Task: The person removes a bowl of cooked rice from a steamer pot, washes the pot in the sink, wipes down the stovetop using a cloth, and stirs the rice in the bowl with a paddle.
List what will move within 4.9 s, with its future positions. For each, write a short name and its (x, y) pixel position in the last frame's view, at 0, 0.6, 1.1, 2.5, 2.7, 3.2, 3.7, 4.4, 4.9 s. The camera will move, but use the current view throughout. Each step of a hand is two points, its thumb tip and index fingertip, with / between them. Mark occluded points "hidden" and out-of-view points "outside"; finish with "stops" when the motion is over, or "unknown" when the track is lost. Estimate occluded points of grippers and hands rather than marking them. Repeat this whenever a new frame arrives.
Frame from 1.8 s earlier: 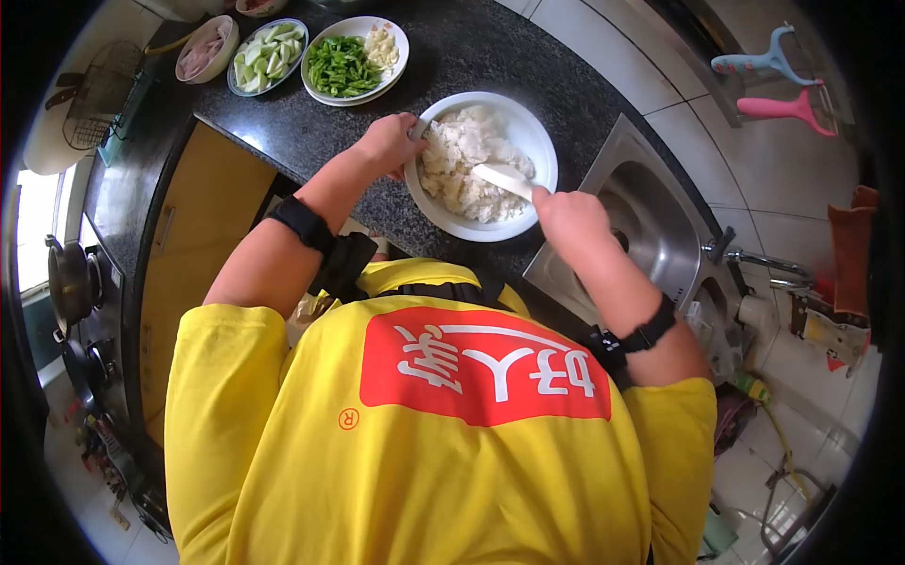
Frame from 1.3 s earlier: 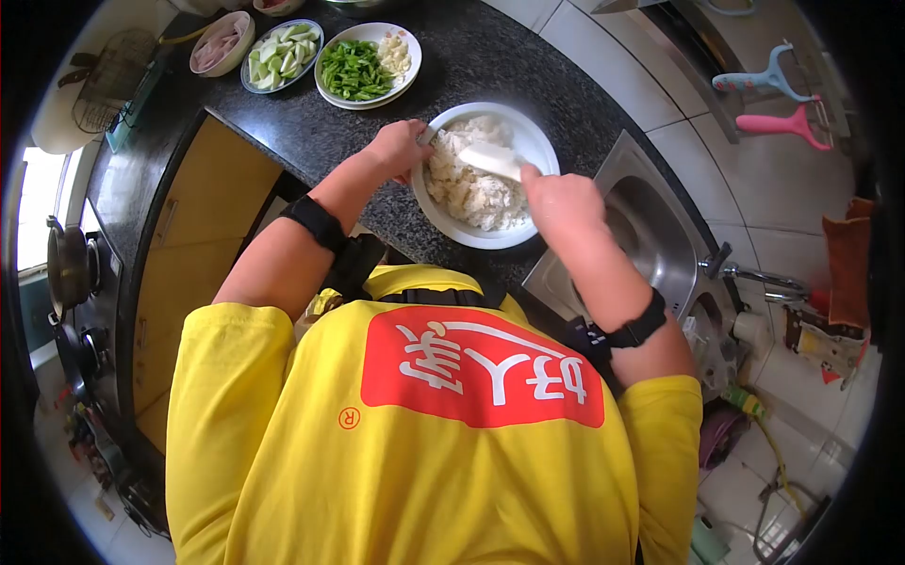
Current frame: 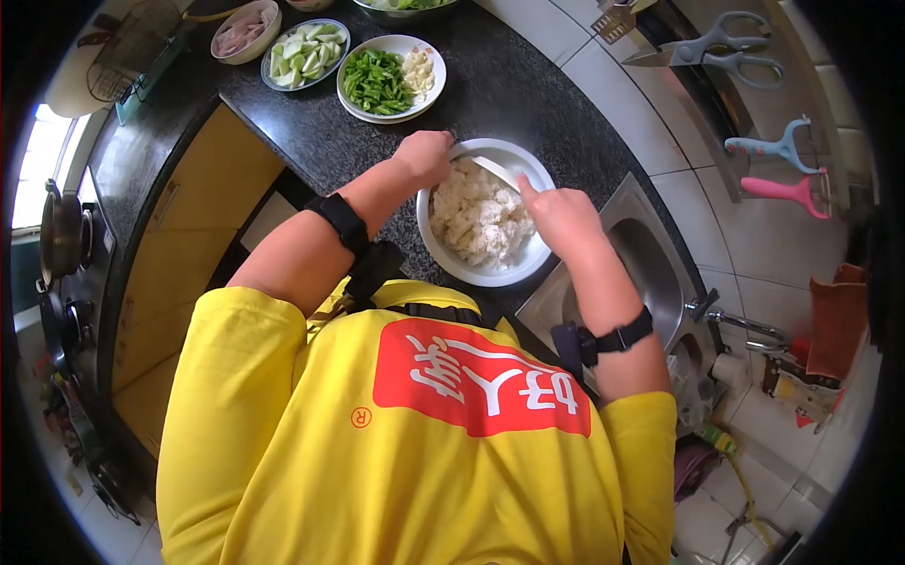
white plastic rice paddle: (502, 174) (519, 211) (527, 173) (546, 182) (524, 174) (517, 195) (507, 220) (525, 230) (541, 215)
left hand: (441, 165)/(448, 148) (458, 151)/(456, 134) (437, 212)/(429, 169) (436, 196)/(429, 155) (433, 197)/(430, 158) (432, 197)/(431, 157) (438, 195)/(435, 157) (437, 190)/(437, 151) (437, 187)/(439, 150)
right hand: (544, 207)/(528, 179) (553, 251)/(546, 217) (553, 215)/(550, 185) (565, 225)/(567, 195) (549, 216)/(546, 193) (559, 226)/(544, 200) (536, 264)/(535, 228) (565, 267)/(554, 234) (562, 248)/(564, 234)

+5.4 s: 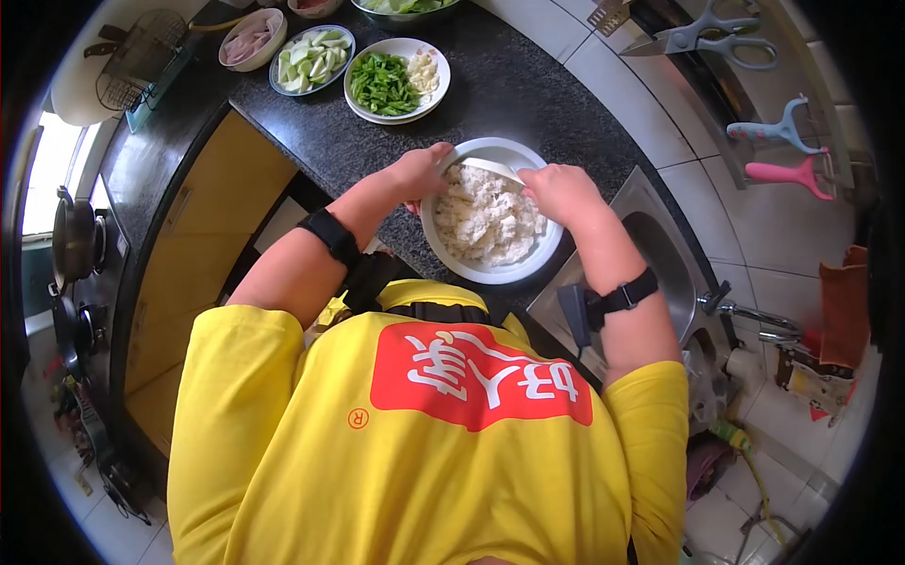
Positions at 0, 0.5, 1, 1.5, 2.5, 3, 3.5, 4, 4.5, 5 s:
white plastic rice paddle: (498, 169) (509, 235) (525, 223) (525, 227) (521, 231) (496, 242) (532, 180) (482, 195) (509, 204) (529, 196)
left hand: (446, 187)/(450, 152) (448, 184)/(455, 151) (448, 184)/(455, 149) (449, 183)/(456, 149) (448, 184)/(456, 151) (448, 184)/(455, 149) (441, 210)/(430, 178) (442, 205)/(439, 176) (447, 183)/(451, 158) (450, 165)/(458, 145)
right hand: (534, 190)/(532, 184) (546, 274)/(543, 242) (570, 269)/(559, 226) (570, 275)/(551, 233) (566, 270)/(549, 231) (534, 273)/(523, 242) (562, 218)/(555, 192) (532, 218)/(509, 186) (550, 241)/(540, 204) (558, 225)/(555, 211)

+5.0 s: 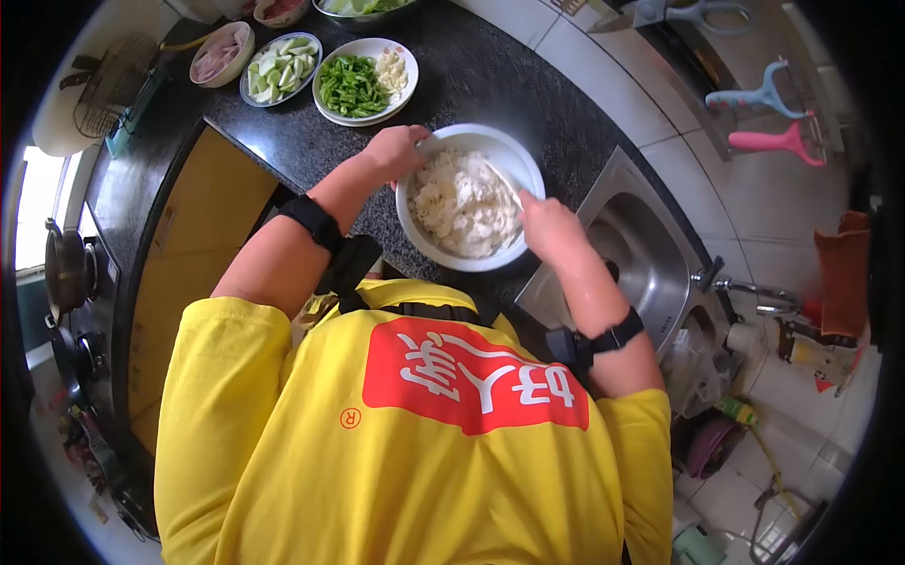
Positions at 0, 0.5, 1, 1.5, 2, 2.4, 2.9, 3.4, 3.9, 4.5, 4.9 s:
white plastic rice paddle: (506, 185) (489, 174) (421, 183) (487, 212) (521, 167) (479, 152) (486, 162) (506, 234) (498, 216) (506, 221) (493, 236)
white bowl of cooked rice: (471, 196) (447, 203) (453, 203) (463, 209) (469, 203) (467, 202) (471, 205) (479, 215) stops
left hand: (423, 160)/(430, 139) (394, 190)/(385, 165) (399, 214)/(391, 194) (405, 204)/(400, 174) (413, 182)/(410, 152) (412, 196)/(407, 159) (413, 195)/(411, 157) (421, 198)/(422, 164) stops
right hand: (538, 212)/(534, 198) (521, 206)/(517, 180) (476, 196)/(449, 171) (528, 252)/(512, 215) (557, 194)/(552, 181) (519, 166)/(519, 162) (518, 174)/(514, 165) (554, 275)/(536, 242) (538, 261)/(528, 227) (551, 261)/(534, 225) (538, 264)/(523, 238)

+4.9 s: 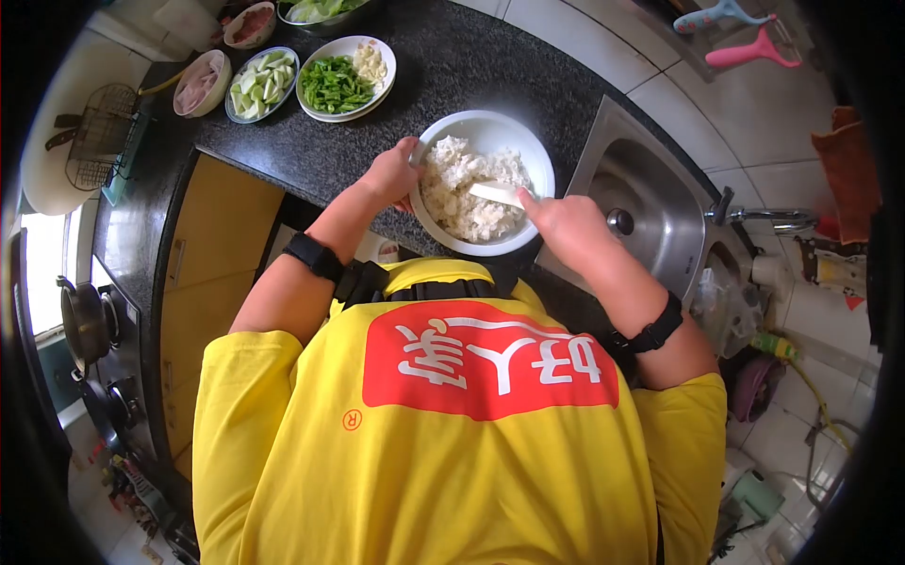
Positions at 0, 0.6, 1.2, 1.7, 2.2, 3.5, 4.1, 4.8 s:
white plastic rice paddle: (499, 195) (510, 136) (516, 181) (525, 162) (533, 168) (498, 165) (482, 131) (493, 164)
left hand: (421, 172)/(420, 144) (429, 139)/(441, 115) (431, 128)/(441, 113) (415, 177)/(405, 153) (414, 182)/(406, 153) (417, 149)/(425, 125) stops
right hand: (549, 214)/(529, 191) (535, 146)/(519, 132) (563, 221)/(540, 186) (571, 195)/(556, 170) (571, 196)/(554, 169) (566, 190)/(529, 162) (542, 151)/(511, 130) (544, 191)/(520, 164)

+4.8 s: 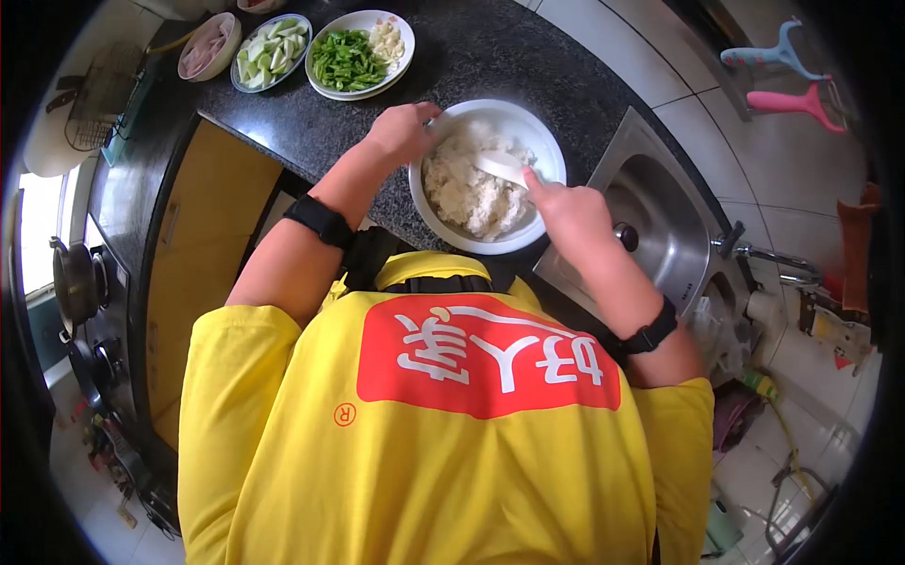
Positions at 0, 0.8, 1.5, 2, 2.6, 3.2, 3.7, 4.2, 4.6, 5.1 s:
white plastic rice paddle: (505, 168) (492, 133) (492, 164) (503, 172) (444, 136) (514, 166) (470, 138) (515, 156) (501, 108) (471, 114)
white bowl of cooked rice: (488, 177) (486, 177) (485, 178) (476, 172) (473, 172) (491, 167) (486, 161) stops
left hand: (431, 138)/(440, 116) (430, 136)/(440, 116) (438, 127)/(449, 110) (439, 107)/(434, 94) (419, 200)/(408, 187) (427, 159)/(420, 140) (425, 146)/(423, 118) (423, 146)/(422, 120) (425, 150)/(420, 120) (428, 144)/(424, 108)
right hand: (554, 205)/(534, 172) (534, 159)/(520, 139) (540, 206)/(520, 171) (550, 199)/(530, 171) (492, 140)/(473, 128) (566, 199)/(541, 170) (539, 156)/(505, 131) (568, 188)/(541, 157) (552, 130)/(534, 110) (518, 120)/(512, 113)

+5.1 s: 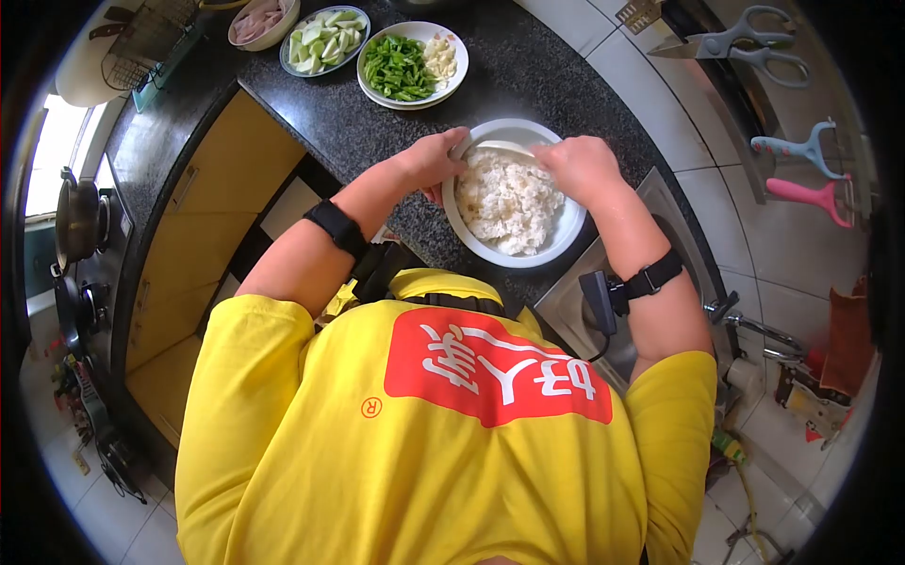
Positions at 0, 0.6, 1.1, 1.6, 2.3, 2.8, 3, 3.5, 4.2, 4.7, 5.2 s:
white plastic rice paddle: (509, 150) (548, 222) (545, 154) (518, 198) (497, 223) (567, 228) (566, 212) (517, 186) (537, 186) (580, 209) (690, 314)
left hand: (463, 170)/(465, 133) (462, 165)/(465, 134) (461, 161)/(462, 138) (461, 158)/(463, 137) (464, 161)/(464, 135) (465, 164)/(466, 137) (466, 164)/(466, 136) (466, 165)/(465, 136) (465, 162)/(468, 136) (466, 162)/(461, 140) (456, 178)/(449, 175)
right hand: (552, 164)/(547, 156) (594, 247)/(575, 220) (592, 179)/(574, 163) (576, 214)/(544, 188) (541, 255)/(535, 233) (608, 265)/(596, 245) (607, 235)/(598, 224) (564, 223)/(552, 196) (574, 216)/(560, 189) (584, 251)/(588, 239) (668, 334)/(668, 329)

